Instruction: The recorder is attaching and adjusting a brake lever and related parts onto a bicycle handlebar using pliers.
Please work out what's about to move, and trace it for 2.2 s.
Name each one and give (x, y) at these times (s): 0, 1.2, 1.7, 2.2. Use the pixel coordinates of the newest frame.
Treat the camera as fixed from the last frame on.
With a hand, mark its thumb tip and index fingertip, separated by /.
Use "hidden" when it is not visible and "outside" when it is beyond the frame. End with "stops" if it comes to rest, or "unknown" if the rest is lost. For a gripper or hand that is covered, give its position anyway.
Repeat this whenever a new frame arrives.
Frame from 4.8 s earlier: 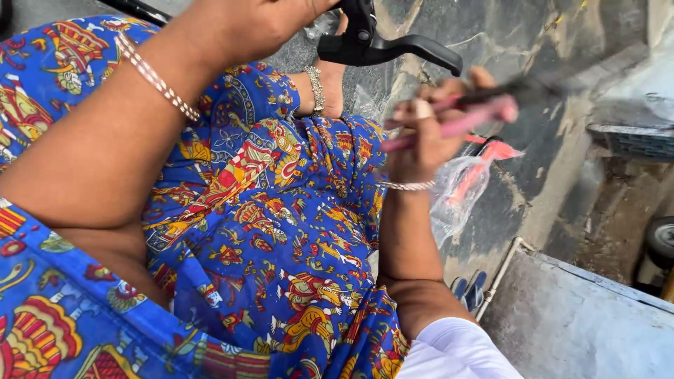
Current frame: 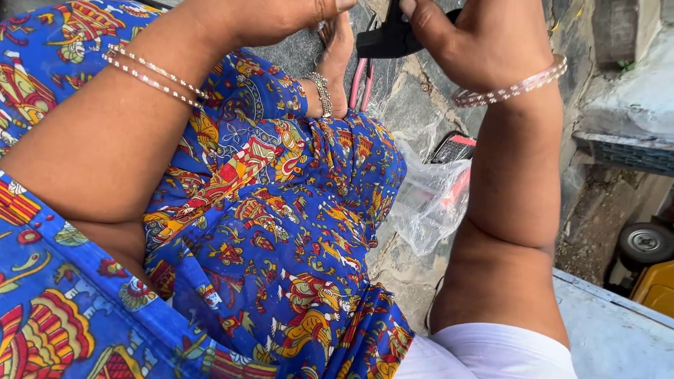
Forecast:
black brake lever: (398, 38) (386, 63) (383, 53) (379, 43)
right hand: (413, 5)/outside (386, 25)/(423, 24) unknown

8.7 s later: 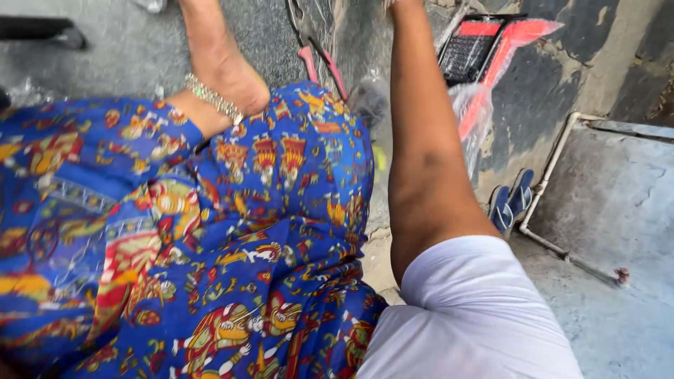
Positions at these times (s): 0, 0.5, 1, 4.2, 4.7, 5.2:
black bicycle handlebar: hidden hidden outside (31, 147) outside (17, 262)
black brake lever: hidden hidden outside (209, 110) (198, 128) (208, 184)

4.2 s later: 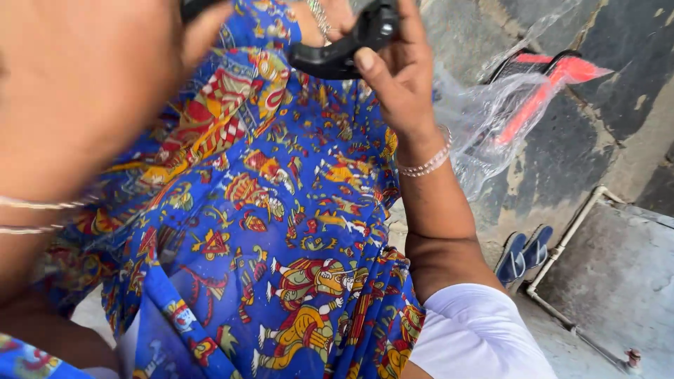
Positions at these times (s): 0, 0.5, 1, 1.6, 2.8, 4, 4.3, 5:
black bicycle handlebar: (194, 8) (73, 74) (111, 111) (122, 125) (141, 142) (141, 150) (149, 151) (154, 156)
black brake lever: (353, 51) (309, 63) (327, 115) (331, 133) (319, 136) (333, 138) stops
left hand: (211, 37)/(166, 12) (247, 85)/(236, 51) (267, 140)/(250, 107) (274, 156)/(255, 123) (267, 147)/(256, 122) (283, 147)/(278, 122) (268, 152)/(281, 101) (272, 156)/(274, 143)
right hand: (363, 52)/outside (338, 44)/(324, 26) (336, 79)/(309, 60) (310, 60)/(276, 61) (331, 43)/(300, 73) (319, 60)/(293, 81) (318, 81)/(293, 76) (337, 92)/(310, 62)

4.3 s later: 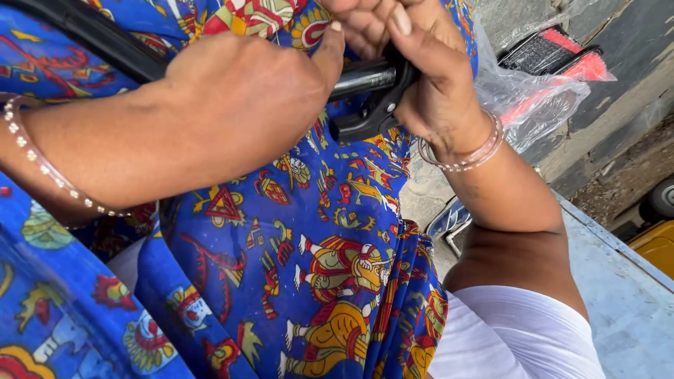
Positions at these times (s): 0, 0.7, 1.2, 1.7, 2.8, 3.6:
black bicycle handlebar: (111, 44) (117, 55) (120, 60) (125, 60) (124, 65) (128, 66)
black brake lever: (383, 107) (381, 107) (378, 111) (381, 114) (376, 130) (358, 141)
left hand: (288, 95)/(321, 28) (293, 103)/(299, 85) (297, 104)/(311, 79) (290, 107)/(299, 87) (279, 119)/(293, 95) (286, 111)/(322, 44)
right hand: (400, 20)/outside (415, 43)/outside (396, 17)/(338, 6) outside/(347, 10) (365, 14)/(319, 25) (386, 21)/(359, 15)

